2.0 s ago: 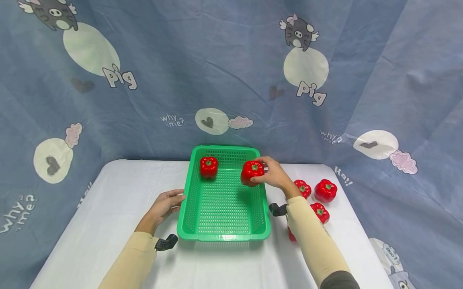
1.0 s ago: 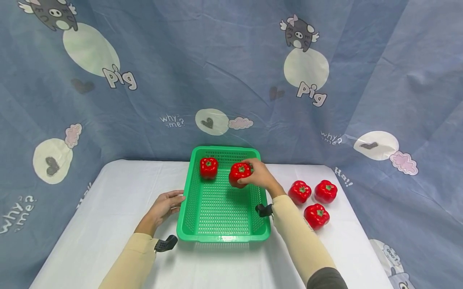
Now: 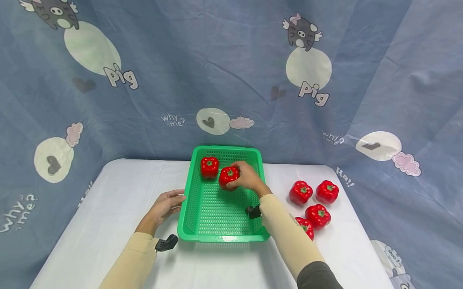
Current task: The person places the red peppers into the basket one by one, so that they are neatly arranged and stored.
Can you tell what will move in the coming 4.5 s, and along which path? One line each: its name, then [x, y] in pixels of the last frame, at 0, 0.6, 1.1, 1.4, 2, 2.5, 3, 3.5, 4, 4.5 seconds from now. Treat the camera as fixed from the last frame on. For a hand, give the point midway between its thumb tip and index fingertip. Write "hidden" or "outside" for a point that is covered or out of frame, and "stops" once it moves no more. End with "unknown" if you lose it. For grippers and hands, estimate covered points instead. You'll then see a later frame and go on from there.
red bell pepper: [229, 177] [223, 178] [218, 181] [214, 181] [209, 184] stops
right hand: [223, 174] [215, 175] [210, 178] [207, 179] [203, 181] [199, 182] [199, 181] [207, 178] [222, 178] [238, 181]

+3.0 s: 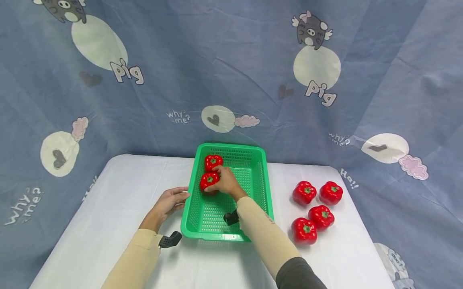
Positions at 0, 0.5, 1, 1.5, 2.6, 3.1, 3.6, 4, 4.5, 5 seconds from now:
right hand: [203, 179] [211, 176] [226, 176] [242, 179] [272, 194] [283, 203] [289, 213] [288, 219] [286, 224] [284, 224]

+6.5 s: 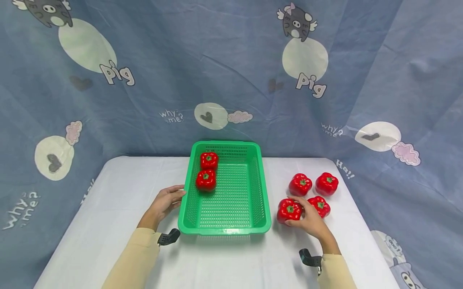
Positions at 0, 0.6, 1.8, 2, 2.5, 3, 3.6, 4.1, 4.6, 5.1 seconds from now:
red bell pepper: [289, 211] [289, 201] [280, 186] [277, 185] [267, 181] [257, 181] [246, 181] [234, 182] [224, 187] [215, 194]
right hand: [280, 208] [281, 198] [273, 184] [269, 181] [259, 178] [250, 177] [239, 178] [227, 179] [218, 185] [209, 192]

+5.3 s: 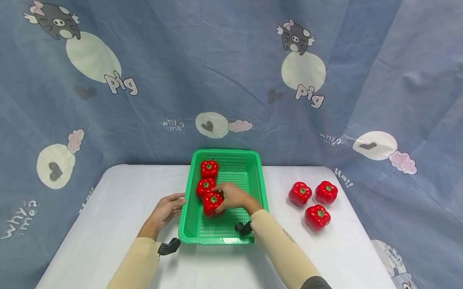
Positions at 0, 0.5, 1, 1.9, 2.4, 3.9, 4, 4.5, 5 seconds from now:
red bell pepper: [213, 203] [208, 209] [205, 213] stops
right hand: [208, 200] [202, 206] [199, 210] [197, 210] [201, 207] [251, 187] [254, 186] [267, 184] [283, 185]

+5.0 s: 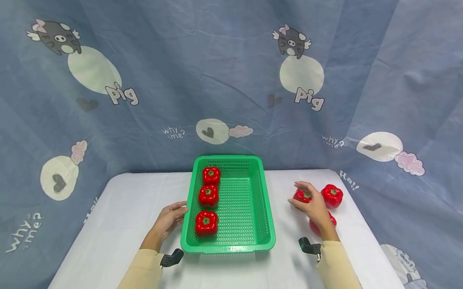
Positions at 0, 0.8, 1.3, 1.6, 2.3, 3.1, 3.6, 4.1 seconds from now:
right hand: [285, 190] [304, 196] [310, 203] [311, 206] [309, 210] [308, 215] stops

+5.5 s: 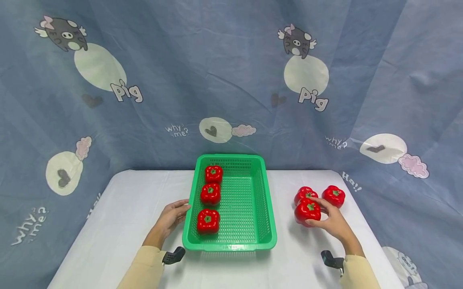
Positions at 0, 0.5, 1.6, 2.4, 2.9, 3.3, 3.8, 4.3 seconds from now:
red bell pepper: [307, 212] [300, 206] [289, 192] [279, 181] [271, 175] [264, 172] [255, 173] [249, 173]
right hand: [301, 208] [294, 202] [282, 189] [273, 179] [265, 173] [258, 170] [249, 170] [243, 170]

